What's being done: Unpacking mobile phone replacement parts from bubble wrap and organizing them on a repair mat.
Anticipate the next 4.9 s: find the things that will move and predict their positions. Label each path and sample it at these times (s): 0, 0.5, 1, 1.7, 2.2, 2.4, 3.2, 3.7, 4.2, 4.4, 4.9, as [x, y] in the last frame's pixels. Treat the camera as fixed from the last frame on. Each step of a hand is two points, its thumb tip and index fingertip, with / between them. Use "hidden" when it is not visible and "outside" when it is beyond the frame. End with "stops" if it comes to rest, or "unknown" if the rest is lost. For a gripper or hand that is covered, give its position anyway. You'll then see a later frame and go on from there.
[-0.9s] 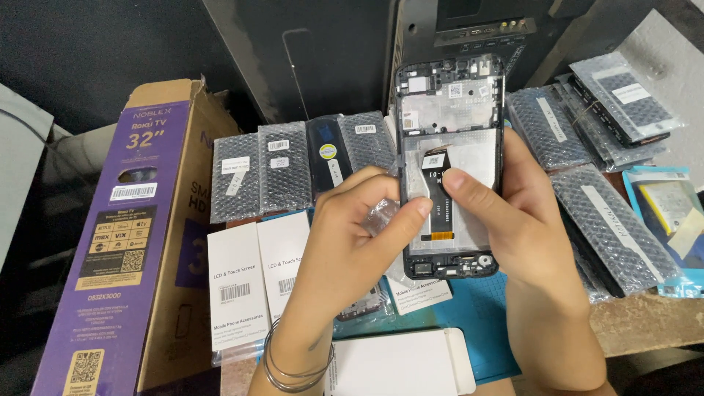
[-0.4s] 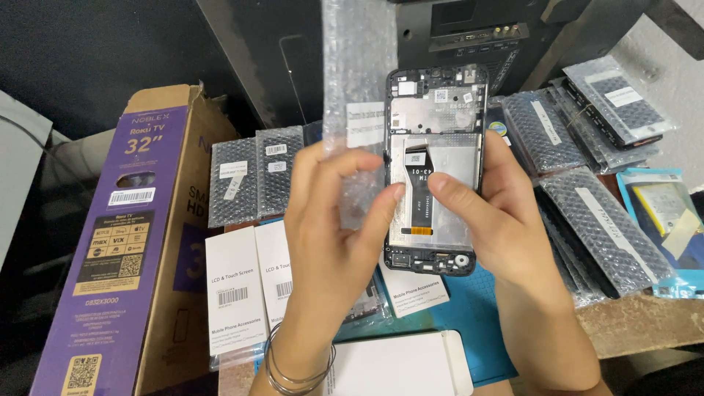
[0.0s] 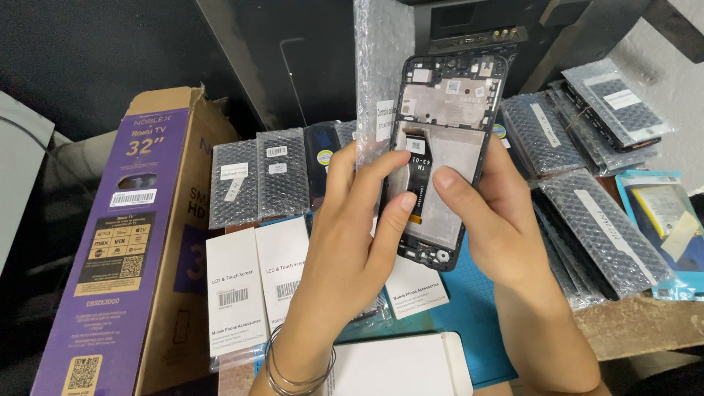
cracked black phone screen assembly: [442, 161] [427, 162] [427, 165] [431, 155] [432, 147] [425, 155] [413, 161] [419, 155] [425, 184] [423, 193] [422, 203]
bubble wrap sleeve with white quality-control label: [380, 105] [382, 105] [388, 107] [419, 102] [377, 98] [373, 111] [376, 49] [397, 34] [426, 92] [429, 100] [432, 109]
left hand: [404, 197]/[405, 154] [425, 225]/[403, 152] [439, 243]/[410, 154] [424, 235]/[427, 165] [374, 199]/[400, 170] [377, 187]/[357, 217] [373, 189]/[399, 174] [370, 195]/[390, 174] [365, 193]/[378, 200] [365, 197]/[379, 202] [365, 206]/[378, 213]
right hand: [442, 174]/[440, 121] [461, 180]/[421, 184] [451, 192]/[451, 135] [438, 188]/[460, 105] [465, 169]/[489, 133] [468, 162]/[480, 128] [456, 164]/[451, 125] [468, 169]/[473, 126] [519, 188]/[519, 167] [515, 200]/[513, 179] [515, 208]/[505, 206]

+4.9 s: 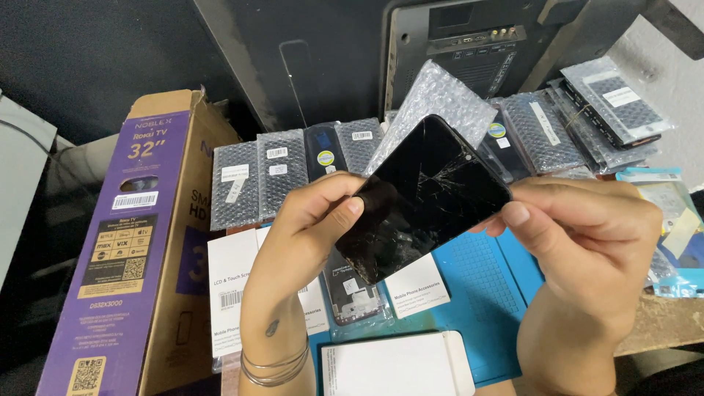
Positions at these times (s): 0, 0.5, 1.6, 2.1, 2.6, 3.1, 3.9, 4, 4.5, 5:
cracked black phone screen assembly: [418, 198] [425, 179] [552, 168] [572, 156] [624, 120] [614, 126] [448, 168] [435, 191] [415, 234] [405, 241]
bubble wrap sleeve with white quality-control label: [427, 106] [411, 96] [354, 154] [407, 159] [414, 212] [428, 213] [430, 190] [431, 199] [415, 232] [405, 238]
left hand: [362, 202]/[376, 209] [357, 194]/[377, 185] [361, 203]/[342, 153] [368, 200]/[376, 189] [387, 229]/[377, 227] [390, 230]/[382, 228] [406, 225]/[409, 188] [413, 227]/[415, 191] [396, 190]/[407, 200] [382, 180]/[398, 189]
right hand: [509, 202]/[500, 200] [494, 206]/[501, 165] [650, 152]/[633, 148] [676, 157]/[680, 106] outside [666, 134]/[659, 114] [459, 181]/[514, 114] [460, 185]/[496, 123] [451, 187]/[460, 153] [437, 186]/[433, 156]

